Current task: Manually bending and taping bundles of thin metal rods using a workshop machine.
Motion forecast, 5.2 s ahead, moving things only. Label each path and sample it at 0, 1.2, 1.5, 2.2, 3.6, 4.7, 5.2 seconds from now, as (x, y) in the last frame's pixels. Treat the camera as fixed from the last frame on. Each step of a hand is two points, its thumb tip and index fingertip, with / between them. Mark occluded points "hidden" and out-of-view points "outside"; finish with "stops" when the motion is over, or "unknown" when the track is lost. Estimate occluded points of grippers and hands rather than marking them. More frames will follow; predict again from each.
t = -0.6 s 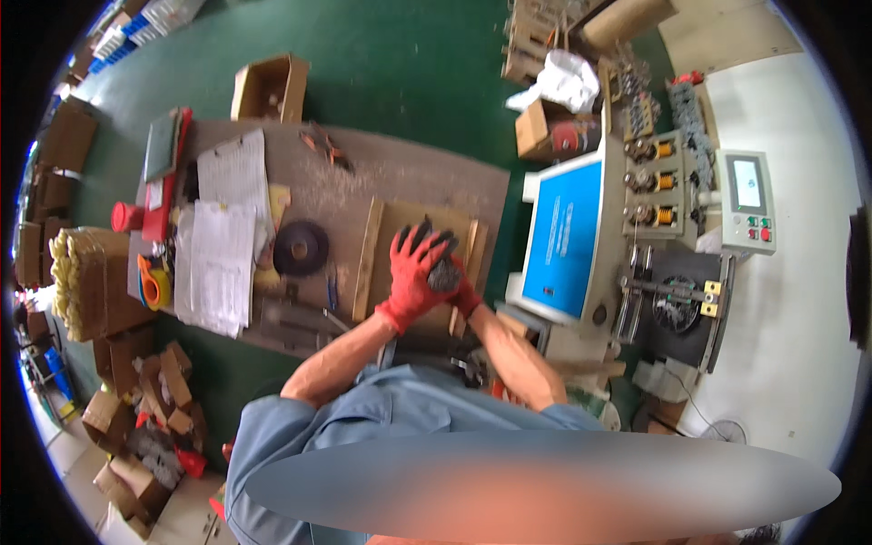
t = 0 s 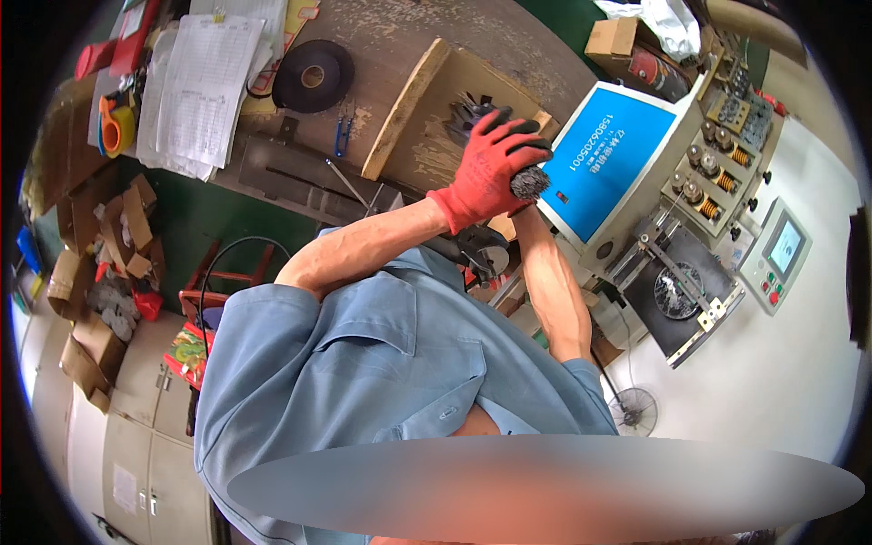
bundle of thin metal rods with a purple band: (512, 166) (476, 172) (470, 166) (456, 171) (430, 165) stops
left hand: (536, 190)/(545, 155) (442, 138)/(467, 100) (443, 138)/(469, 99) (440, 157)/(470, 106) (436, 147)/(455, 101) stops
right hand: (509, 136)/(498, 115) (454, 180)/(492, 138) (451, 174)/(506, 138) (479, 193)/(485, 183) (483, 135)/(484, 148) (475, 155)/(465, 144) (475, 157)/(464, 147)

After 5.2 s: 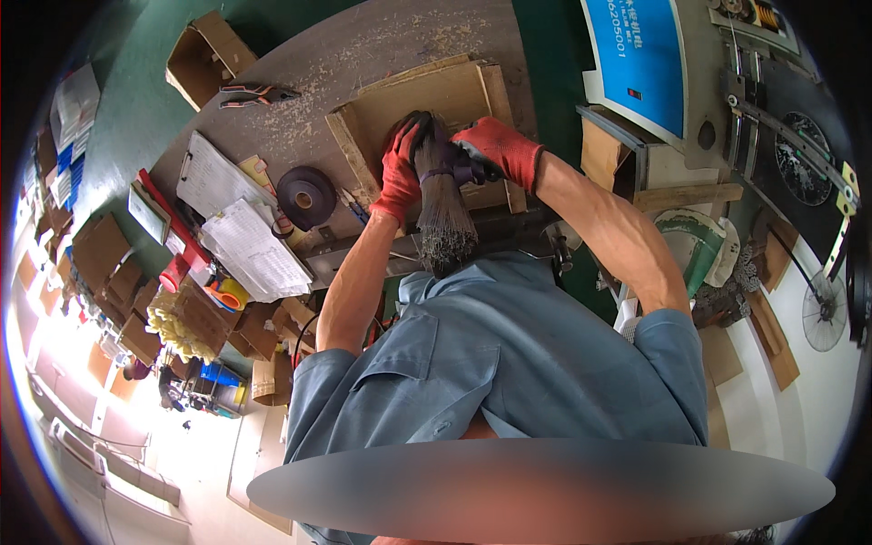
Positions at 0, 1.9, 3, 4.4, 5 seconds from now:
bundle of thin metal rods with a purple band: (440, 191) (444, 197) (452, 215) (450, 109) (433, 121)
left hand: (438, 162)/(419, 122) (467, 211)/(437, 187) (420, 175)/(439, 130) (435, 75)/(449, 72) (425, 86)/(439, 84)
right hand: (465, 158)/(452, 154) (483, 198)/(471, 184) (475, 267)/(459, 215) (401, 160)/(371, 117) (385, 180)/(351, 143)

